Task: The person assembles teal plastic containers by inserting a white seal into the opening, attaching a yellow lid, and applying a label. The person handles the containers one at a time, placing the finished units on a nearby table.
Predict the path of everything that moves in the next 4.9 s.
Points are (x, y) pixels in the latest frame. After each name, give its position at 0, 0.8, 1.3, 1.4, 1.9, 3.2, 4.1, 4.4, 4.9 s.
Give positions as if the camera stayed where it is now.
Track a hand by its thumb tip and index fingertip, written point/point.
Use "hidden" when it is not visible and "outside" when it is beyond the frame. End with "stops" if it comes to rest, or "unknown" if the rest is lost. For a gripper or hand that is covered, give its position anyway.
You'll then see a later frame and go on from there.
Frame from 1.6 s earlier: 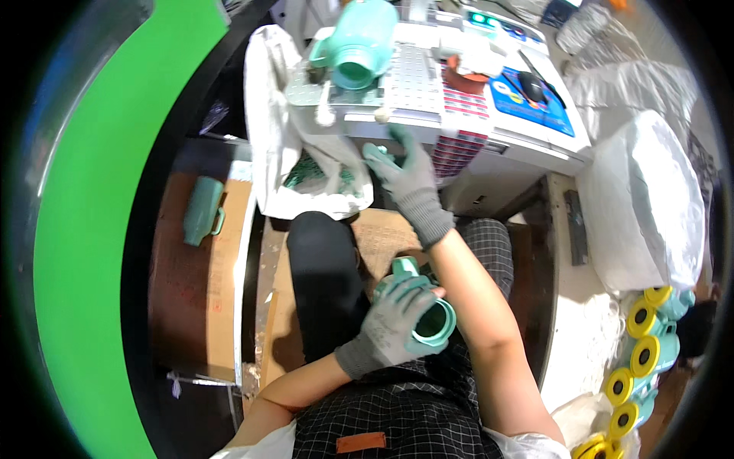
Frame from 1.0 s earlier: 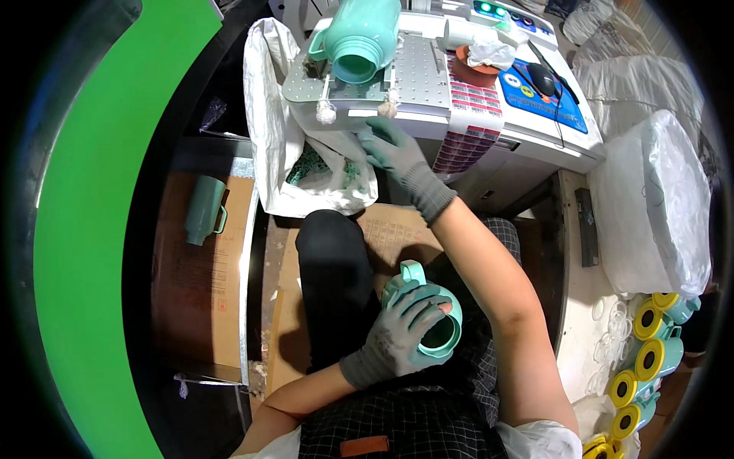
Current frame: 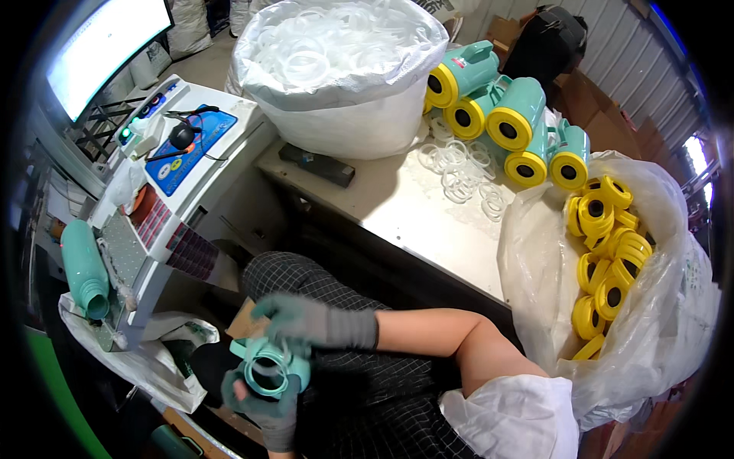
teal plastic jug with handle: (273, 367) (262, 374) (257, 370) (258, 369) (262, 367) (316, 265) (309, 272) (307, 272) (301, 286)
red and white barcode label: hidden hidden hidden hidden hidden hidden hidden (176, 264) (255, 291)
left hand: (289, 381)/(242, 367) (298, 383)/(273, 380) (279, 381)/(253, 366) (275, 383)/(255, 367) (270, 379)/(261, 370) (186, 267)/(166, 261) (178, 266)/(170, 263) (177, 265)/(169, 262) (243, 297)/(246, 292)
right hand: (273, 324)/(264, 307) (301, 398)/(272, 376) (294, 388)/(283, 374) (293, 387)/(282, 375) (300, 387)/(287, 377) (375, 318)/(387, 251) (364, 327)/(376, 258) (360, 331)/(375, 259) (360, 339)/(361, 286)

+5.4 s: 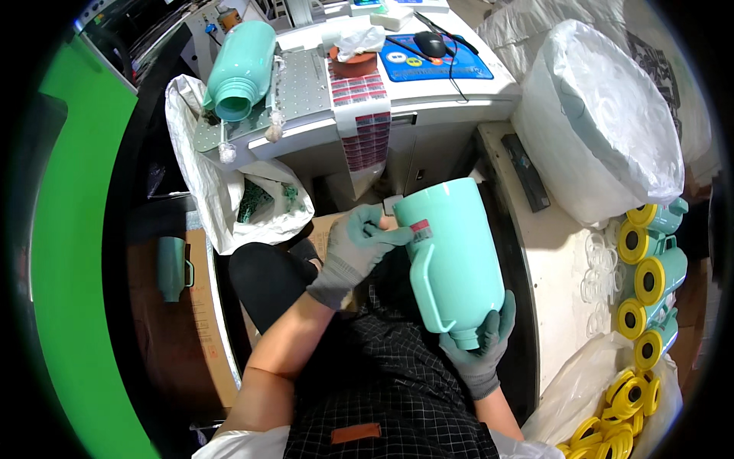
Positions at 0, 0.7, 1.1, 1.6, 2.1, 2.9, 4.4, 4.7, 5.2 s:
teal plastic jug with handle: (452, 260) (455, 138) (231, 66) (250, 54) (246, 65) stops
teal plastic jug with handle: (241, 69) (231, 92) (298, 328) (296, 319) (338, 318) (366, 311) (359, 288) (375, 302) (384, 314)
yellow lid with black center: hidden hidden hidden hidden hidden (624, 402) (520, 317) (517, 369) (489, 357)
red and white barcode label: (421, 231) (426, 86) hidden hidden hidden hidden hidden hidden hidden
left hand: (399, 234)/(387, 229) (244, 144)/(233, 108) (338, 324)/(309, 269) (329, 329)/(308, 281) (296, 300)/(287, 250) (342, 275)/(338, 233) (261, 278)/(274, 262) (288, 292)/(304, 274) (291, 293)/(308, 279)
right hand: (444, 333)/(493, 308) (473, 223)/(529, 170) (267, 122)/(236, 82) (246, 111)/(230, 82) (487, 272)/(522, 247) (618, 413)/(616, 419) (536, 282)/(524, 269) (435, 310)/(459, 262) (462, 325)/(474, 277)

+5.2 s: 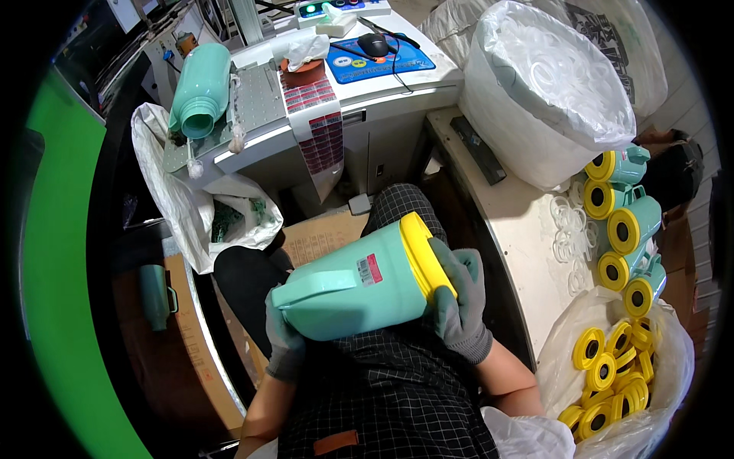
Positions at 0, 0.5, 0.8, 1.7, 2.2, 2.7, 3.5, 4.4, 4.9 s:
teal plastic jug with handle: (353, 286) (386, 279) (388, 330) (511, 297) (659, 255) (664, 263) stops
teal plastic jug with handle: (155, 296) (155, 296) (155, 296) (155, 296) (155, 296) (155, 296) (181, 262) (271, 282) (365, 300)
yellow lid with black center: (427, 257) (490, 264) (486, 347) (569, 277) (643, 268) (651, 278) stops
left hand: (271, 298)/(285, 283) (264, 281)/(276, 269) (272, 272)/(291, 272) (356, 298)/(337, 241) (369, 286)/(368, 257) (282, 273)/(263, 259) (181, 286)/(187, 282) (274, 304)/(247, 275) (405, 332)/(423, 274)
right hand: (432, 291)/(435, 244) (522, 275)/(474, 201) (546, 244)/(486, 195) (541, 287)/(530, 270) (659, 283)/(654, 272) (452, 240)/(454, 223) (391, 240)/(393, 226) (307, 313)/(311, 251) (397, 319)/(396, 309)

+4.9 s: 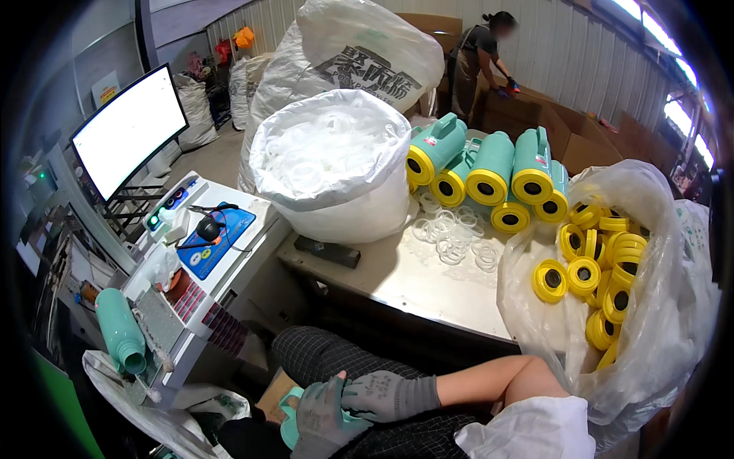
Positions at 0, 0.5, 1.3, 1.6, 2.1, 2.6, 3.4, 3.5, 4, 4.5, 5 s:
teal plastic jug with handle: (312, 419) (246, 431) (248, 424) (285, 398) (293, 402) (288, 419) (308, 425) (310, 424) (316, 428) (295, 417) (293, 426)
white seal ring: hidden hidden hidden hidden hidden hidden (310, 172) (310, 169) (281, 408) (300, 395) (313, 408)
left hand: (371, 417)/(342, 374) (322, 418)/(285, 383) (280, 429)/(246, 385) (241, 358)/(249, 334) (260, 350)/(265, 338) (273, 369)/(267, 345) (319, 423)/(293, 393) (317, 418)/(291, 391) (304, 416)/(286, 409) (316, 409)/(296, 396) (304, 405)/(294, 400)
right hand: (358, 413)/(352, 407) (367, 353)/(353, 345) (341, 316)/(348, 263) (581, 145)/(627, 84) unknown

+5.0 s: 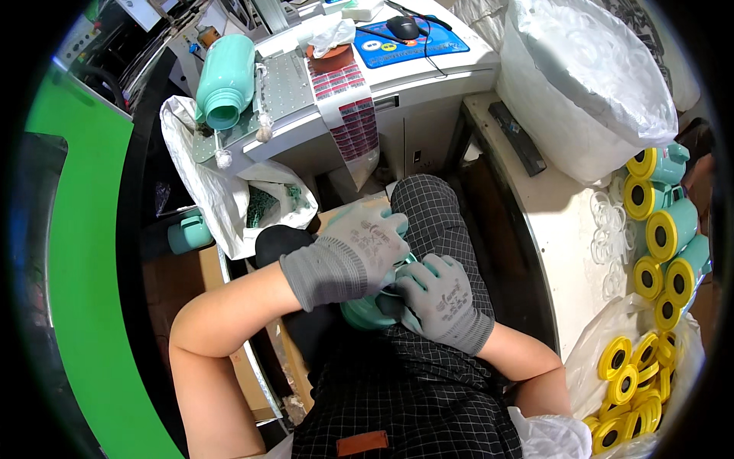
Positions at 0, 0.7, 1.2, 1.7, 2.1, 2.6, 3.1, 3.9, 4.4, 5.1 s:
teal plastic jug with handle: (226, 79) (226, 79) (226, 79) (226, 79) (226, 79) (226, 79) (208, 87) (310, 312) (307, 306) (367, 303)
teal plastic jug with handle: (374, 301) (423, 319) (479, 222) (469, 224) (467, 233) (459, 236) (481, 187) (219, 79) (216, 82) (224, 81)
red and white barcode label: hidden hidden hidden (334, 139) (408, 198) (426, 210) (477, 142) hidden hidden hidden
left hand: (389, 271)/(384, 257) (440, 335)/(429, 277) (344, 144)/(331, 134) (334, 141)/(326, 135) (393, 198)/(393, 194) (417, 211)/(412, 210) (241, 123)/(239, 95) (355, 306)/(327, 259) (336, 309)/(314, 271) (323, 278)/(310, 235)
right hand: (389, 303)/(396, 285) (486, 329)/(491, 296) (497, 293)/(539, 251) (478, 300)/(527, 259) (469, 311)/(521, 273) (457, 313)/(514, 271) (519, 262)/(544, 218) (235, 125)/(212, 87) (228, 140)/(211, 113) (600, 349)/(607, 347)

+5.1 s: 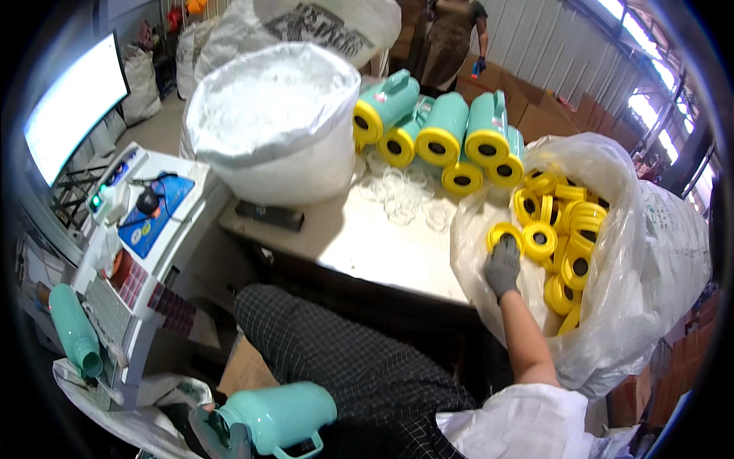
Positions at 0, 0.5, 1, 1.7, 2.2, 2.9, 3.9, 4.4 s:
teal plastic jug with handle: (275, 418) (252, 413) (257, 395) (251, 372) (256, 381) (230, 398) (428, 85) (427, 85)
yellow lid with black center: (505, 240) (389, 258) (314, 325) (312, 325) (241, 320) (253, 330) (415, 106) (414, 104)
red and white barcode label: hidden hidden (264, 394) (243, 385) (257, 378) (237, 382) (433, 83) (432, 81)
left hand: (239, 428)/(204, 408) (198, 428)/(183, 415) (226, 438)/(211, 424) (221, 422)/(216, 404) (229, 424)/(227, 408) (227, 439)/(226, 426) (254, 395)/(232, 378) (268, 387)/(252, 377)
right hand: (485, 254)/(489, 246) (413, 257)/(418, 246) (321, 345)/(314, 323) (313, 360)/(301, 330) (277, 340)/(259, 298) (291, 342)/(277, 316) (445, 100)/(430, 102) (372, 144)/(362, 150)

